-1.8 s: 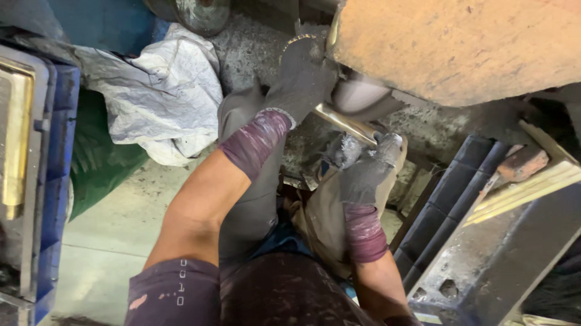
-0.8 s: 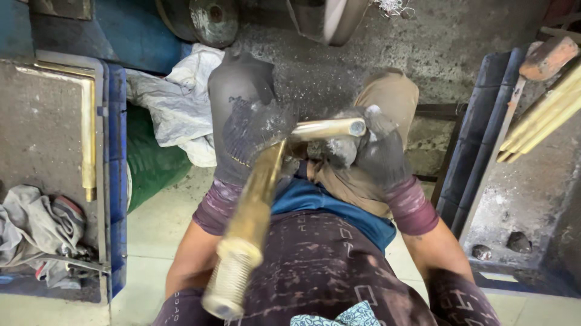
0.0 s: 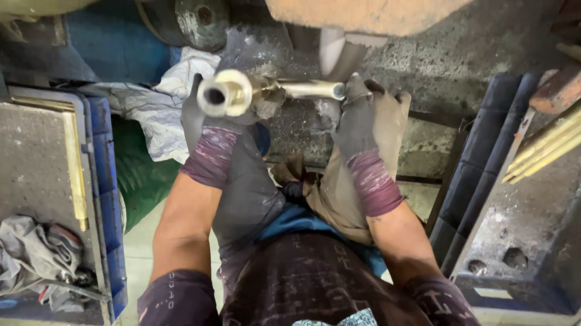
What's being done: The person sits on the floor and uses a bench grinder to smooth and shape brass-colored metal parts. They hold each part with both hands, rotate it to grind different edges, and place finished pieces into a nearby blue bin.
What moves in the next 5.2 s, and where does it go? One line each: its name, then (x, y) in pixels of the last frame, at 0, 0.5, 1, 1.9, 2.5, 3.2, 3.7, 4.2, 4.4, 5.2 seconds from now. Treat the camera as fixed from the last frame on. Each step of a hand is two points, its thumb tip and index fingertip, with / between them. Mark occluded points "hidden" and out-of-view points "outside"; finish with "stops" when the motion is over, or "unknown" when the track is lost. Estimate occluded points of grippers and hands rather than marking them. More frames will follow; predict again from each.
L-shaped brass pipe with threaded end: (250, 91) (265, 55) (265, 42) (295, 84) (300, 91) (281, 93) (298, 92) (285, 94) stops
left hand: (258, 81)/(247, 61) (281, 69)/(275, 51) (284, 56)/(278, 42) (283, 76)/(280, 57) (270, 79)/(269, 67) (260, 64)/(268, 40) (281, 69)/(283, 56) (270, 61)/(275, 44) (270, 67)/(265, 59) (281, 71)/(295, 48)
right hand: (358, 77)/(341, 81) (361, 85)/(340, 86) (335, 93)/(336, 87) (344, 78)/(340, 75) (355, 70)/(330, 69) (344, 80)/(325, 77) (354, 73)/(329, 68) (342, 72)/(324, 67) (342, 77)/(321, 70) (357, 86)/(337, 96)

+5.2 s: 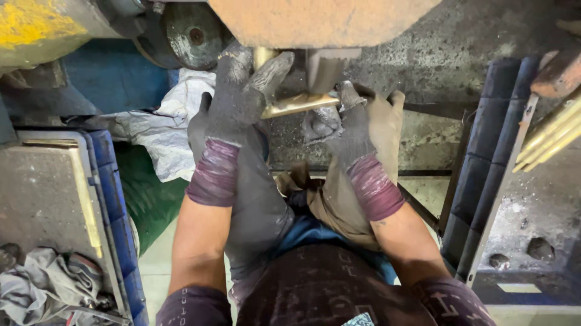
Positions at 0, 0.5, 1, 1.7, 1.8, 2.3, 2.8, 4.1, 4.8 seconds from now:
L-shaped brass pipe with threaded end: (277, 107) (276, 105) (269, 102) (373, 237) (428, 267) (516, 314) (484, 238) (387, 145) (380, 161)
left hand: (271, 82)/(281, 58) (258, 77)/(251, 59) (254, 76)/(249, 63) (412, 297)/(416, 260) (436, 316)/(443, 278) (424, 204)/(408, 187) (366, 182)/(361, 184) (360, 125)/(354, 126) (356, 122)/(335, 132)
right hand: (350, 87)/(329, 100) (339, 83)/(325, 96) (346, 88)/(327, 104) (400, 211)/(378, 216) (415, 218)/(390, 226) (443, 272)/(407, 268) (445, 314)/(459, 301) (399, 150)/(405, 149) (395, 170)/(394, 162)

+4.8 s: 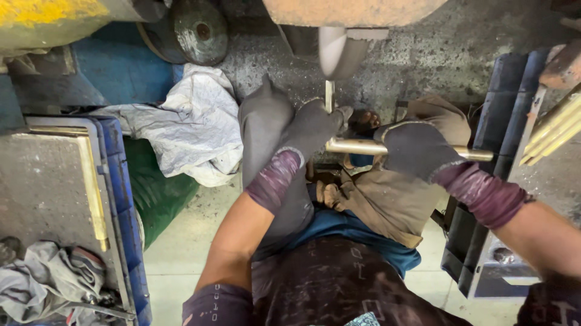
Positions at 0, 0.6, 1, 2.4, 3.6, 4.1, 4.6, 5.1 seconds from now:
L-shaped brass pipe with threaded end: (372, 147) (401, 109) (395, 122) (441, 186) (393, 87) (379, 97) (367, 102) (354, 90)
left hand: (349, 108)/(329, 121) (359, 98)/(356, 98) (346, 103)/(344, 113) (332, 139)/(343, 119) (324, 108)/(324, 95) (326, 112)/(323, 102) (319, 102)/(320, 94) (317, 99)/(314, 92)
right hand: (387, 155)/(386, 148) (437, 85)/(449, 92) (425, 120)/(431, 119) (465, 194)/(445, 148) (445, 54)/(435, 30) (434, 42)/(419, 34) (434, 40)/(420, 31) (377, 38)/(384, 35)

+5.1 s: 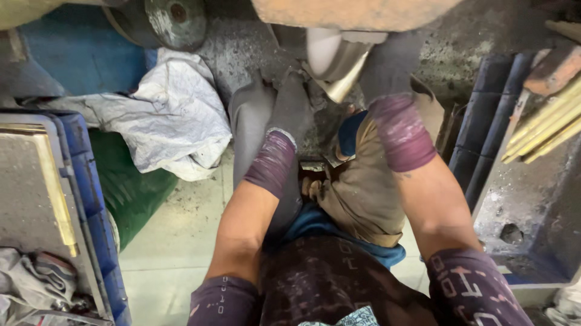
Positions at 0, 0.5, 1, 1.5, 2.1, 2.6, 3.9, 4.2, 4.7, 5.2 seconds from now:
L-shaped brass pipe with threaded end: (347, 81) (419, 187) outside outside (454, 140) (400, 61) (389, 47) (394, 63) (426, 139) (424, 182)
reddish-brown polishing compound bar: (552, 71) (552, 71) hidden hidden (575, 57) hidden (579, 107) outside (531, 71) (531, 71)
left hand: (308, 90)/(306, 82) (318, 149)/(326, 138) (434, 240)/(460, 223) (445, 257)/(473, 245) (321, 131)/(333, 112) (294, 97)/(296, 77) (292, 100)/(292, 89) (307, 118)/(302, 102) (324, 191)/(330, 163) (284, 217)/(294, 204)
right hand: (372, 27)/(380, 24) (383, 152)/(382, 142) (429, 258)/(430, 247) (444, 278)/(447, 265) (568, 63)/(574, 65) (391, 155)/(397, 127) (564, 112)/(575, 101) outside (470, 190)/(479, 173) (368, 171)/(372, 152)

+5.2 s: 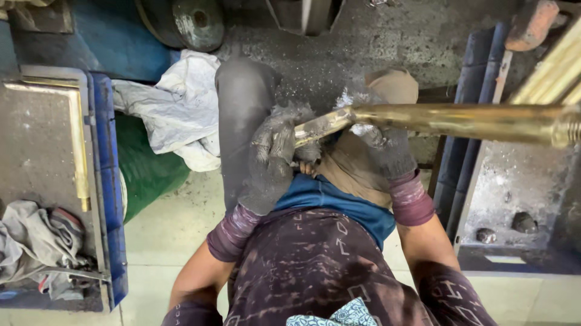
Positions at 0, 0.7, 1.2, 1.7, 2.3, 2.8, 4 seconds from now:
L-shaped brass pipe with threaded end: (413, 118) (379, 15) (346, 12) (335, 15) (321, 34) (318, 35) (312, 35)
left hand: (281, 146)/(289, 127) (272, 69)/(266, 44) (272, 54)/(256, 33) (277, 51)/(256, 31) (288, 48)/(275, 28) (288, 48)/(269, 22) (271, 1)/(275, 12)
right hand: (364, 127)/(368, 107) (326, 47)/(333, 42) (326, 31)/(326, 38) (332, 34)/(329, 45) (332, 30)/(329, 38) (330, 29)/(337, 46) (328, 25)/(326, 40)

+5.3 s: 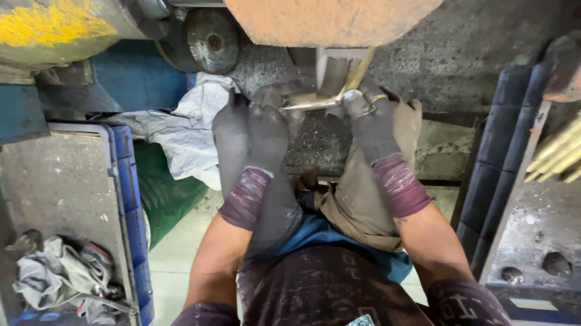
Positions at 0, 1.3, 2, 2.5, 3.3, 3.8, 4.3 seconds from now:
L-shaped brass pipe with threaded end: (345, 91) (326, 96) (352, 87) (324, 101) (414, 167) (458, 260) (441, 142)
left hand: (275, 106)/(274, 93) (287, 94)/(288, 89) (283, 111)/(282, 93) (281, 103)/(282, 97) (323, 188)/(318, 174) (318, 215)/(333, 188) (307, 123)/(308, 110)
right hand: (350, 96)/(347, 86) (363, 73)/(362, 73) (363, 100)/(369, 92) (361, 84)/(360, 85) (374, 204)/(375, 186) (405, 210)/(410, 195) (396, 136)/(408, 113)

